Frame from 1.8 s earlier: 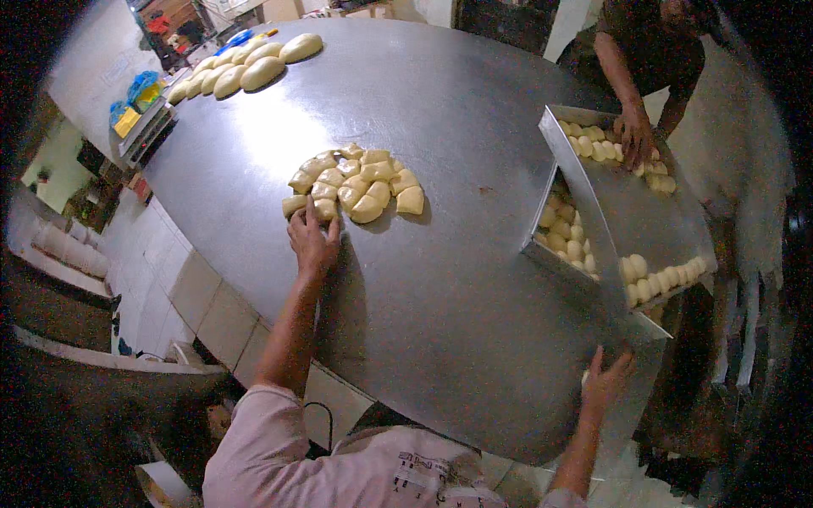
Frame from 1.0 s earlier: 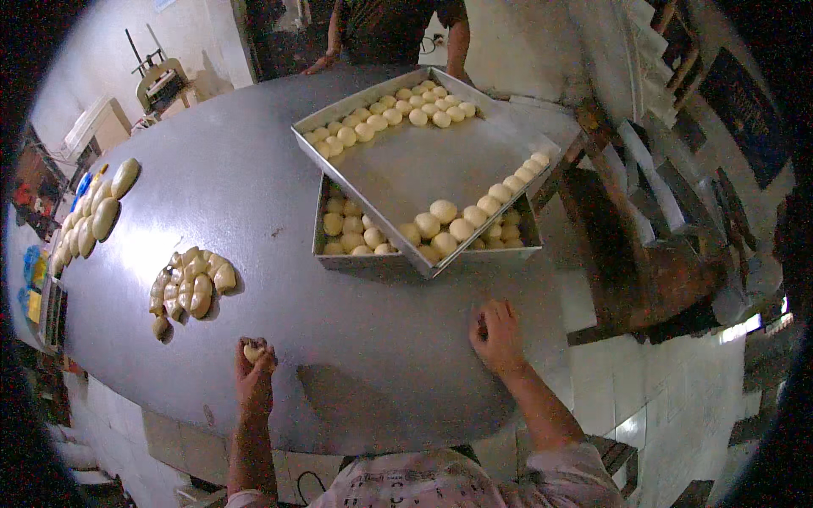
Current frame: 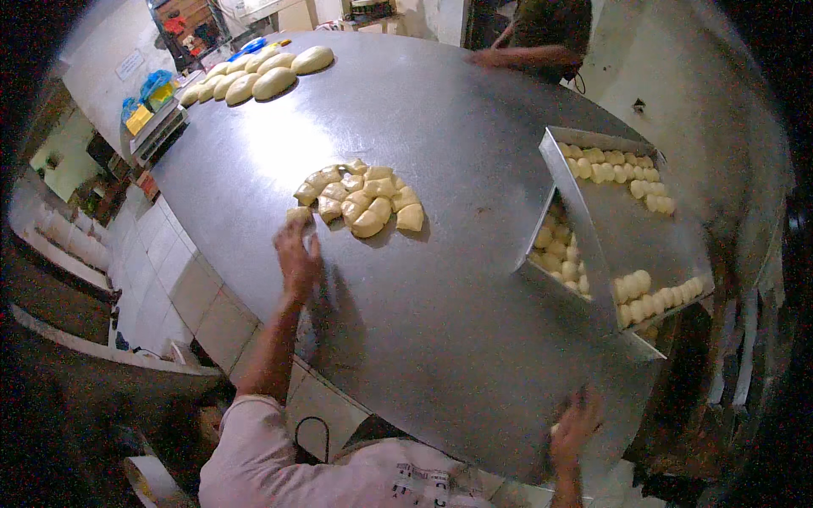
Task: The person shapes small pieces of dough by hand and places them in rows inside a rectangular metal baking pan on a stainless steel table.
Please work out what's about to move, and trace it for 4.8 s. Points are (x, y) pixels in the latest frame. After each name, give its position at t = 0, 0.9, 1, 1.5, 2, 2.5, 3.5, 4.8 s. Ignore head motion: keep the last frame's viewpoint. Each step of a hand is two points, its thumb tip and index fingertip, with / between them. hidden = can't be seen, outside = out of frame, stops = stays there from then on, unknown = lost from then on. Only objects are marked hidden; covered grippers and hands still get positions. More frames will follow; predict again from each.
small dough ball: (556, 431) (578, 381) (601, 386) (657, 265) stops
small dough ball: (299, 217) (373, 286) (380, 286) (478, 342) (529, 372) (565, 392) (692, 253) (666, 260)
small dough ball: hidden hidden hidden hidden (332, 207) (333, 224) (440, 331) (602, 405)
left hand: (314, 237)/(303, 217) (399, 282)/(387, 284) (400, 292)/(387, 292) (496, 352)/(489, 338) (342, 228)/(326, 204) (335, 227)/(332, 219) (475, 341)/(469, 325) (315, 181)/(311, 169)
right hand: (565, 410)/(579, 393) (584, 377)/(592, 369) (597, 389)/(612, 377) (677, 288)/(673, 277) (587, 365)/(604, 353) (560, 385)/(573, 376) (697, 257)/(702, 248) (591, 394)/(600, 392)

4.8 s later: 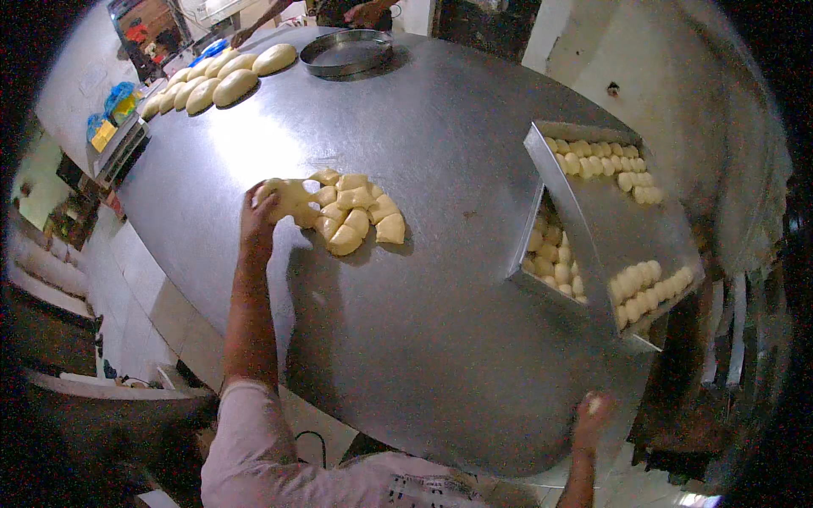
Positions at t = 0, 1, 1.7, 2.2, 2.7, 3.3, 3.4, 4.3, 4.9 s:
small dough ball: (593, 405) (662, 257) stops
small dough ball: hidden hidden (569, 380) (557, 389) (669, 329) (669, 254) stops
small dough ball: hidden hidden hidden hidden hidden hidden hidden (566, 419) (563, 396)
small dough piece: (282, 199) (498, 370) (390, 319) (448, 346) (472, 353) (532, 394) (524, 398) (339, 285) (476, 335)
left hand: (275, 197)/(271, 182) (512, 397)/(511, 372) (400, 335)/(401, 305) (461, 371)/(460, 335) (480, 367)/(475, 346) (525, 403)/(537, 386) (518, 406)/(530, 389) (350, 287)/(351, 274) (485, 347)/(486, 327)
right hand: (582, 395)/(591, 392) (684, 236)/(682, 231) (586, 371)/(601, 356) (580, 376)/(590, 371) (679, 332)/(679, 321) (567, 397)/(571, 370) (559, 405)/(558, 384) (588, 401)/(598, 385) (581, 380)/(593, 371)

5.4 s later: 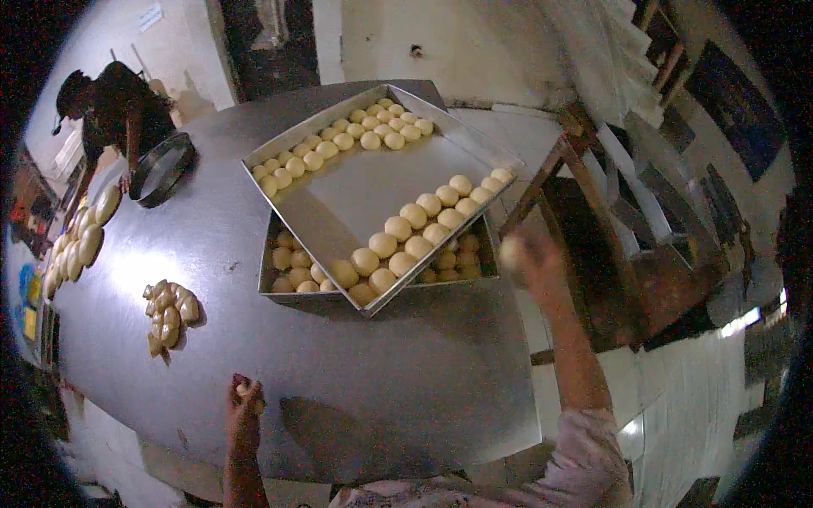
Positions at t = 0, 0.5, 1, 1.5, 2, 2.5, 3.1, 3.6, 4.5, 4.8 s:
small dough ball: (512, 251) hidden hidden hidden (480, 175) stops
small dough piece: (248, 394) (355, 375) (402, 382) (453, 386) (459, 323) (559, 110) (488, 167) stops
small dough piece: hidden hidden (171, 337) (190, 372) (297, 391) (302, 395) (258, 390) (223, 388) (268, 398) (261, 400)
small dough ball: hidden hidden hidden hidden hidden hidden (455, 402) (456, 369) (470, 349) (440, 170)
left hand: (256, 382)/(244, 388) (316, 408)/(328, 393) (171, 344)/(157, 334) (183, 363)/(188, 354) (291, 397)/(296, 381) (306, 410)/(294, 382) (259, 398)/(260, 384) (222, 398)/(220, 382) (270, 399)/(260, 395) (277, 394)/(265, 395)
right hand: (513, 249)/(516, 237) (361, 350)/(353, 325) (410, 355)/(422, 335) (430, 377)/(440, 368) (446, 346)/(452, 330) (562, 107)/(573, 98) (445, 411)/(445, 393) (435, 367)/(447, 359) (463, 352)/(470, 332) (429, 185)/(431, 165)

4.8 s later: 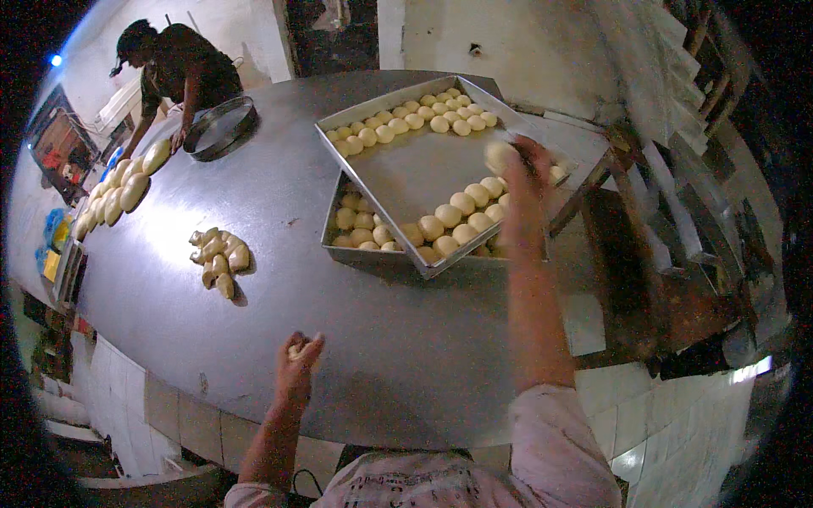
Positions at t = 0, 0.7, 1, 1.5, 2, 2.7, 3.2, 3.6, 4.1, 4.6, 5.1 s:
small dough piece: (297, 351) (486, 368) (491, 376) (513, 302) (489, 165) (447, 188) (414, 206) stops
small dough ball: (500, 156) (453, 182) (432, 194) (398, 215) stops
small dough ball: (225, 286) (222, 285) (238, 307) (320, 346) (332, 338) (472, 339) (469, 344) (517, 340) (429, 196) stops
small dough ball: hidden hidden hidden hidden hidden (208, 277) (260, 337) (249, 355) (292, 350) (381, 350) (467, 343)
small dough ball: hidden hidden hidden hidden hidden (218, 268) (218, 268) (218, 268) (218, 268) (222, 269) (278, 331)
left hand: (317, 344)/(304, 344) (236, 299)/(227, 276) (244, 313)/(242, 298) (342, 347)/(324, 349) (350, 339)/(339, 336) (222, 283)/(208, 261) (257, 338)/(260, 332) (266, 348)/(256, 348) (302, 341)/(307, 337) (233, 279)/(219, 255) (282, 329)/(287, 327)
right hand: (495, 163)/(497, 148) (479, 362)/(495, 338) (480, 363)/(495, 345) (513, 307)/(524, 299) (484, 167)/(487, 149) (482, 317)/(489, 300) (463, 341)/(471, 325) (511, 346)/(518, 329) (442, 183)/(444, 165) (480, 343)/(497, 320) (480, 305)/(497, 297)

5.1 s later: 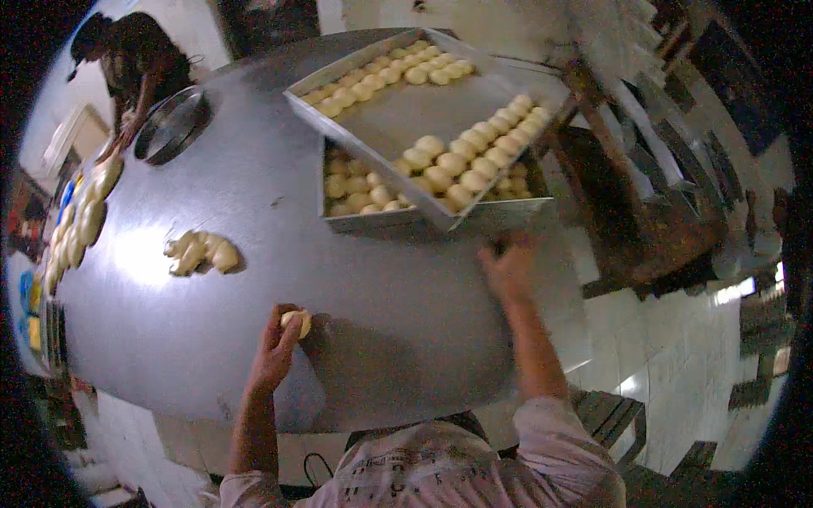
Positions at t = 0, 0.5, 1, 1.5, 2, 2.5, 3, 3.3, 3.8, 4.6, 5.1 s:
small dough ball: (494, 290) (550, 269) (445, 131) stops
small dough ball: (296, 323) (319, 319) (355, 321) (441, 303) (506, 286) (551, 272) (456, 124) stops
small dough piece: hidden hidden hidden (185, 244) (282, 298) (329, 322) (364, 331) (370, 340) (268, 335) (286, 324) (350, 319)
small dough ball: hidden hidden hidden hidden hidden hidden hidden (457, 334) (470, 341) (551, 265) (465, 118)
left hand: (295, 319)/(299, 315) (339, 314)/(322, 327) (331, 320)/(345, 308) (204, 253)/(193, 231) (273, 298)/(278, 287) (348, 327)/(344, 310) (374, 341)/(364, 321) (365, 348)/(366, 328) (271, 337)/(266, 329) (323, 316)/(306, 325) (365, 330)/(352, 310)
right hand: (488, 250)/(503, 241) (542, 274)/(543, 255) (443, 160)/(435, 146) (504, 288)/(514, 267) (504, 265)/(515, 256) (548, 278)/(551, 258) (455, 129)/(454, 117) (474, 329)/(463, 314) (461, 331)/(474, 306) (552, 263)/(553, 252) (459, 134)/(456, 124)

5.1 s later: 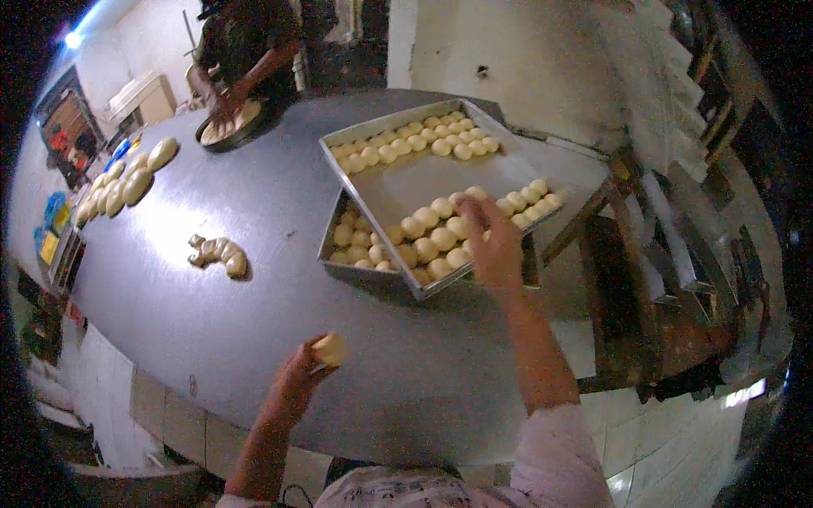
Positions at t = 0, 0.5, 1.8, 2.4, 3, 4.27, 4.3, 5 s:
small dough piece: (329, 349) (475, 383) (543, 164) (491, 195) (491, 195) hidden hidden hidden
small dough piece: hidden (246, 258) (345, 338) (278, 332) (285, 334) (313, 345) (321, 345) (434, 364)
small dough ball: hidden hidden hidden (435, 423) (456, 338) hidden hidden (517, 185)
left hand: (332, 360)/(329, 341) (250, 257)/(237, 246) (346, 347)/(338, 326) (276, 331)/(274, 326) (273, 331)/(276, 323) (333, 338)/(328, 336) (326, 334)/(325, 334) (216, 237)/(209, 242)
right hand: (462, 213)/(464, 203) (478, 358)/(491, 342) (549, 165)/(553, 158) (438, 424)/(434, 409) (456, 341)/(463, 343) (505, 185)/(507, 176) (488, 197)/(489, 186) (430, 384)/(448, 369)

